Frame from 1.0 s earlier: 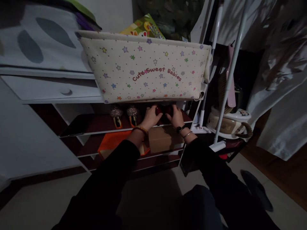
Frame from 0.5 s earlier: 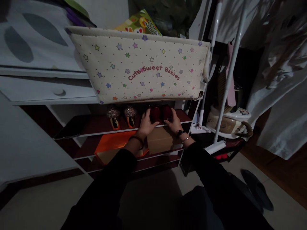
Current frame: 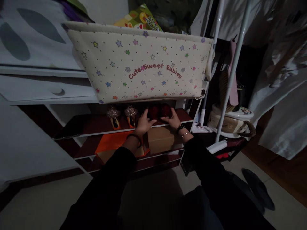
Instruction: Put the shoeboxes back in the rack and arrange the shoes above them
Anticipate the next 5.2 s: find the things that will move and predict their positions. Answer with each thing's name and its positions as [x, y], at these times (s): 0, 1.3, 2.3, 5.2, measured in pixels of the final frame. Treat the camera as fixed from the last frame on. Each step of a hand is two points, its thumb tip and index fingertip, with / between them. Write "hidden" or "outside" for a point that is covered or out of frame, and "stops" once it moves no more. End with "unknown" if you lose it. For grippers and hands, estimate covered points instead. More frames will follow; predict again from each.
right hand: [161, 118]/[166, 108] [160, 118]/[166, 108] [159, 118]/[166, 108] [180, 133]/[179, 132]

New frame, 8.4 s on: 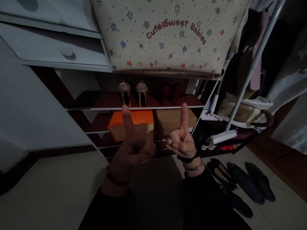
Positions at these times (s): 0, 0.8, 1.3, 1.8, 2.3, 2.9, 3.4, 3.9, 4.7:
orange shoebox: [133, 123] [133, 123] [133, 123] [133, 123] [133, 123] [127, 124] [113, 127] [112, 127] [106, 128]
brown cardboard shoebox: [173, 119] [173, 119] [173, 119] [173, 119] [176, 118] [179, 122] [179, 128] [178, 123] [178, 123]
left hand: [151, 156]/[139, 112] [150, 138]/[146, 137] [158, 144]/[148, 154] [166, 139]/[162, 141] [156, 135]/[158, 132] [145, 136]/[149, 133] [128, 140]/[132, 136] [127, 140]/[131, 135] [119, 144]/[119, 141]
right hand: [172, 147]/[178, 107] [170, 131]/[168, 127] [167, 141]/[175, 148] [181, 126]/[180, 124] [168, 134]/[164, 120] [175, 138]/[171, 131] [186, 151]/[183, 143] [194, 139]/[192, 126] [187, 129]/[194, 123]

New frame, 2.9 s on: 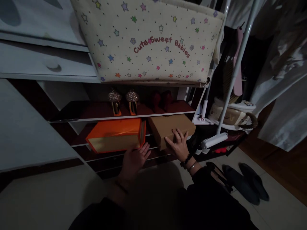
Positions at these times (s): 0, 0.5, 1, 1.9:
orange shoebox: [118, 135] [103, 139] [103, 139] [96, 139]
brown cardboard shoebox: [172, 129] [171, 135] [170, 130] [170, 130]
left hand: [137, 145]/[142, 142] [119, 151]/[123, 147] [118, 152]/[122, 146] [109, 156]/[109, 153]
right hand: [168, 145]/[164, 138] [180, 158]/[176, 151] [188, 144]/[185, 132] [180, 136]/[187, 128]

